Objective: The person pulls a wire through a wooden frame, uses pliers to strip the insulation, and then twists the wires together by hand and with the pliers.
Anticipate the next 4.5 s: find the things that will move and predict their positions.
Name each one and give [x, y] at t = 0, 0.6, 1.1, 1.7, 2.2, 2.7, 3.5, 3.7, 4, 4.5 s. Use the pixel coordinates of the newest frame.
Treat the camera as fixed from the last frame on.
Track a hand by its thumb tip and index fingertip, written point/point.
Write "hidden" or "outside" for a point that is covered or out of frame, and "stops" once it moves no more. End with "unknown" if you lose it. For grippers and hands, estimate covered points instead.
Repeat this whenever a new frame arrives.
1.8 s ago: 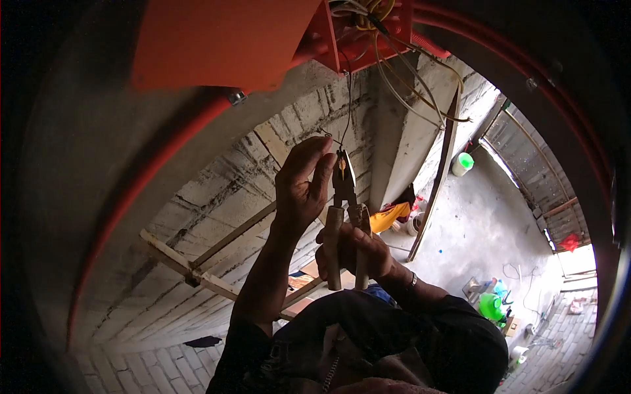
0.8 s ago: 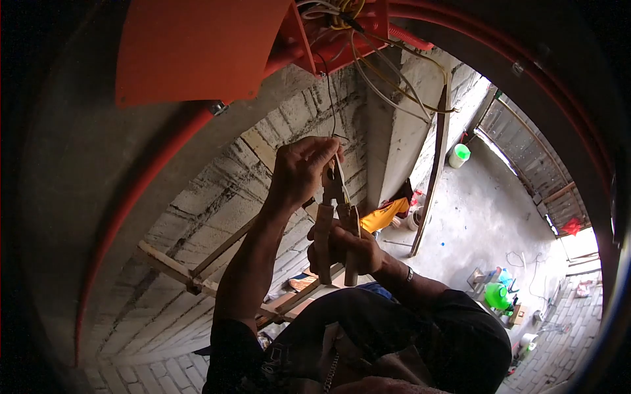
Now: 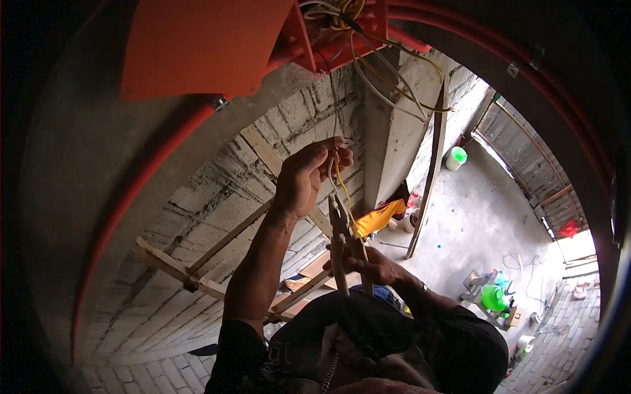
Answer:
pliers with cream handles: [346, 241] [369, 231] [387, 219] [375, 210] [369, 204] [387, 191] [362, 190] [369, 187] [387, 177] [371, 198]
yellow and white wire pair: [341, 187] [327, 209] [327, 208] [323, 206] [323, 211] [323, 211] [318, 215] [318, 219] [333, 240] [323, 221]
left hand: [323, 147]/[340, 144] [326, 160]/[325, 141] [324, 159]/[328, 142] [327, 157]/[329, 140] [325, 158]/[328, 139] [324, 157]/[327, 135] [328, 155]/[329, 135] [331, 153]/[328, 134] [334, 152]/[331, 133] [326, 154]/[326, 136]
right hand: [349, 261]/[332, 255] [370, 280]/[364, 257] [418, 247]/[369, 239] [389, 241]/[368, 231] [383, 254]/[367, 217] [396, 234]/[382, 227] [382, 217]/[368, 223] [389, 212]/[382, 223] [399, 206]/[404, 206] [398, 229]/[374, 226]

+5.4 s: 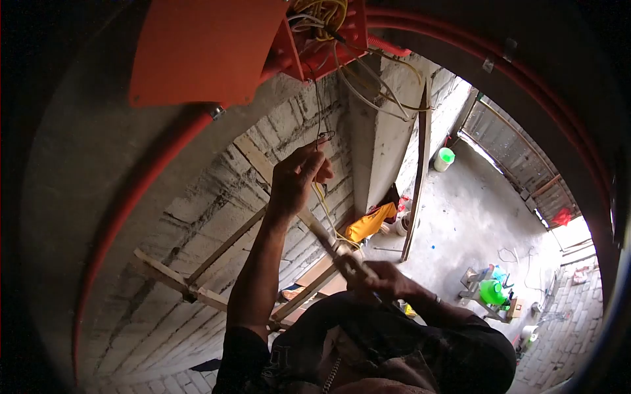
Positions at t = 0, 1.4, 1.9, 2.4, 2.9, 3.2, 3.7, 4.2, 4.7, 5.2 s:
pliers with cream handles: [343, 260] [330, 165] [326, 169] [340, 169] [352, 220] [361, 202] [334, 175] [327, 164] [342, 188] [340, 248]
yellow and white wire pair: [321, 201] [321, 215] [332, 237] [318, 215] [310, 196] stops
left hand: [319, 152]/[325, 143] [317, 162]/[316, 143] [309, 162]/[304, 144] [314, 159]/[307, 142] [313, 159]/[316, 141] [308, 159]/[316, 145] [311, 158]/[310, 159] [315, 157]/[313, 158] [311, 159]/[308, 159] [311, 158]/[316, 142]
right hand: [364, 283]/[357, 279] [337, 212]/[336, 203] [330, 200]/[321, 206] [331, 192]/[341, 187] [363, 240]/[368, 227] [371, 230]/[357, 229] [345, 212]/[329, 204] [335, 207]/[324, 195] [354, 212]/[336, 218] [349, 274]/[357, 268]

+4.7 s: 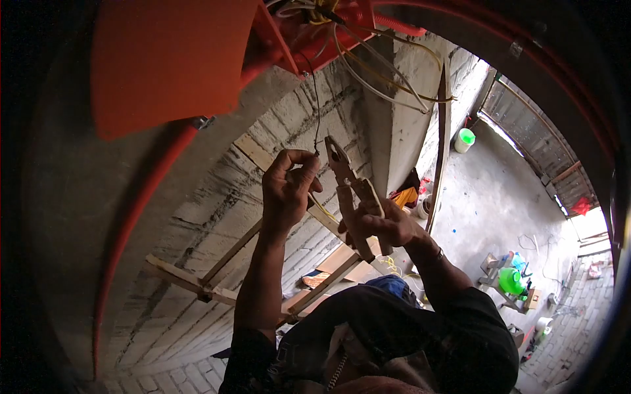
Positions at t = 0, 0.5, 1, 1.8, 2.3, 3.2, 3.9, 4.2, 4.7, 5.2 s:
pliers with cream handles: [353, 191] [354, 249] [377, 267] [336, 180] [330, 169] [334, 165] [365, 207] [390, 191] [352, 215] [347, 206]
yellow and white wire pair: [321, 207] [320, 205] [319, 207] [321, 206] [330, 218] [346, 239] [326, 211] [335, 210] [327, 199] [343, 212]
left hand: [317, 162]/[314, 160] [316, 161]/[322, 141] [314, 162]/[320, 146] [317, 164]/[317, 146] [315, 165]/[314, 142] [316, 161]/[299, 135] [318, 165]/[326, 155] [315, 162]/[327, 157] [317, 158]/[326, 143] [318, 159]/[325, 140]
right hand: [366, 219]/[347, 223] [363, 277]/[372, 270] [384, 298]/[379, 292] [339, 222]/[331, 209] [331, 214]/[330, 204] [324, 202]/[325, 194] [372, 234]/[373, 221] [389, 225]/[392, 215] [388, 254]/[347, 260] [385, 225]/[354, 244]

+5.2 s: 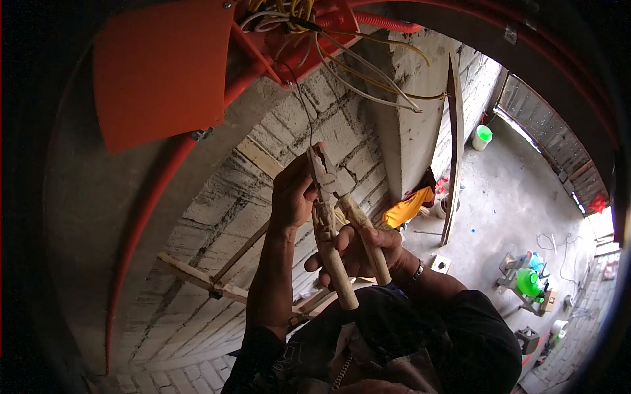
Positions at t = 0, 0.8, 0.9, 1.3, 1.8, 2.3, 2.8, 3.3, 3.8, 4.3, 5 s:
pliers with cream handles: [334, 209] [327, 204] [326, 207] [323, 212] [333, 205] [333, 205] [329, 205] [330, 211] [359, 256] [354, 217] [336, 203]
yellow and white wire pair: [338, 214] [332, 216] [331, 216] [328, 218] hidden hidden hidden hidden [334, 203] [332, 195] hidden
left hand: [312, 163]/[320, 144] [317, 161]/[325, 145] [317, 162]/[325, 148] [307, 162]/[315, 148] [310, 164]/[321, 149] [311, 164]/[322, 148] [316, 160]/[327, 146] [314, 160]/[322, 142] [309, 160]/[323, 151] [322, 163]/[330, 143] [322, 171]/[346, 161]
right hand: [374, 227]/[340, 246] [343, 231]/[328, 246] [339, 232]/[325, 246] [349, 238]/[321, 257] [371, 223]/[344, 247] [369, 214]/[347, 243] [350, 225]/[335, 257] [338, 242]/[321, 250] [357, 292]/[356, 291] [389, 252]/[347, 266] [375, 224]/[333, 250]

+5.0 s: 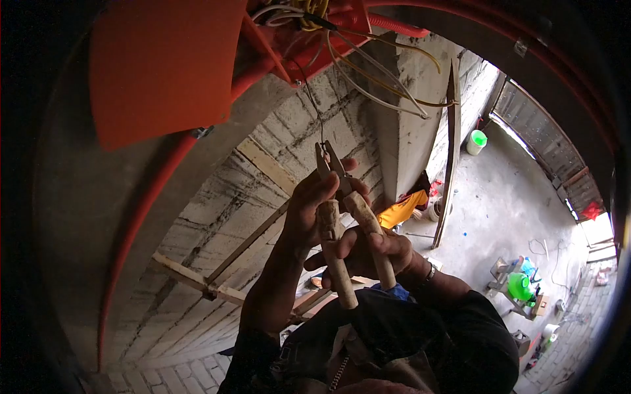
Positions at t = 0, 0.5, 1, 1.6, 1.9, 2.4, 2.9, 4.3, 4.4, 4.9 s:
pliers with cream handles: [342, 209] [348, 208] [348, 208] [342, 211] [343, 213] [334, 218] [350, 235] [363, 184] [362, 183] [368, 182]
yellow and white wire pair: hidden hidden hidden hidden hidden hidden [332, 175] [316, 217] stops
left hand: [328, 175]/[351, 165] [337, 174]/[355, 165] [334, 171]/[353, 163] [336, 164]/[351, 168] [338, 165]/[353, 173] [331, 168]/[347, 176] [291, 158]/[316, 150] [295, 175]/[313, 181] stops
right hand: [381, 231]/[337, 256] [390, 230]/[351, 254] [392, 224]/[356, 250] [373, 223]/[329, 247] [373, 233]/[312, 266] [348, 249]/[315, 273] [348, 279]/[334, 265] [378, 213]/[367, 178] [376, 211]/[366, 176] [383, 208]/[370, 170]

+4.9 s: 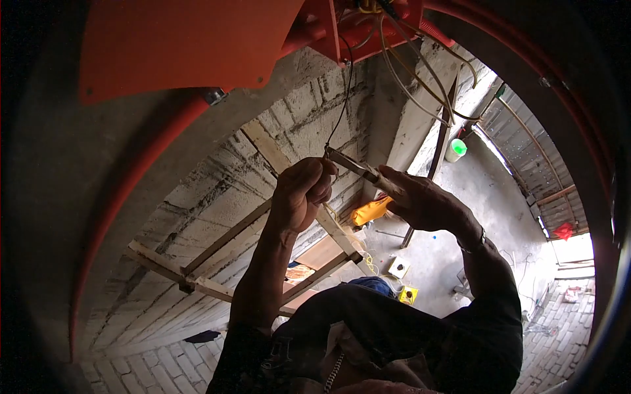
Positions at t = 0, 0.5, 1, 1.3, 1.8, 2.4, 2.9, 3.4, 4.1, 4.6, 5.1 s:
pliers with cream handles: [379, 180] [376, 178] [378, 177] [377, 181] [369, 180] [407, 218] [383, 227] [349, 231] [339, 219] [333, 218] [346, 261]
yellow and white wire pair: [332, 214] [332, 213] [333, 216] [337, 220] [343, 226] [336, 209] [334, 210] [343, 225] hidden hidden [331, 194]
left hand: [314, 164]/[332, 173] [316, 165]/[334, 169] [317, 166]/[335, 171] [320, 165]/[335, 176] [321, 166]/[331, 175] [320, 156]/[345, 152] [324, 159]/[338, 171] [323, 160]/[337, 162] [331, 166]/[335, 165] [313, 165]/[330, 153] [323, 150]/[343, 162]
right hand: [392, 209]/[383, 168] [385, 205]/[379, 166] [388, 199]/[383, 166] [384, 206]/[382, 181] [376, 208]/[379, 189] [403, 246]/[398, 242] [390, 268]/[360, 253] [374, 265]/[316, 263] [357, 260]/[301, 262] [341, 255]/[294, 256] [362, 310]/[326, 294]

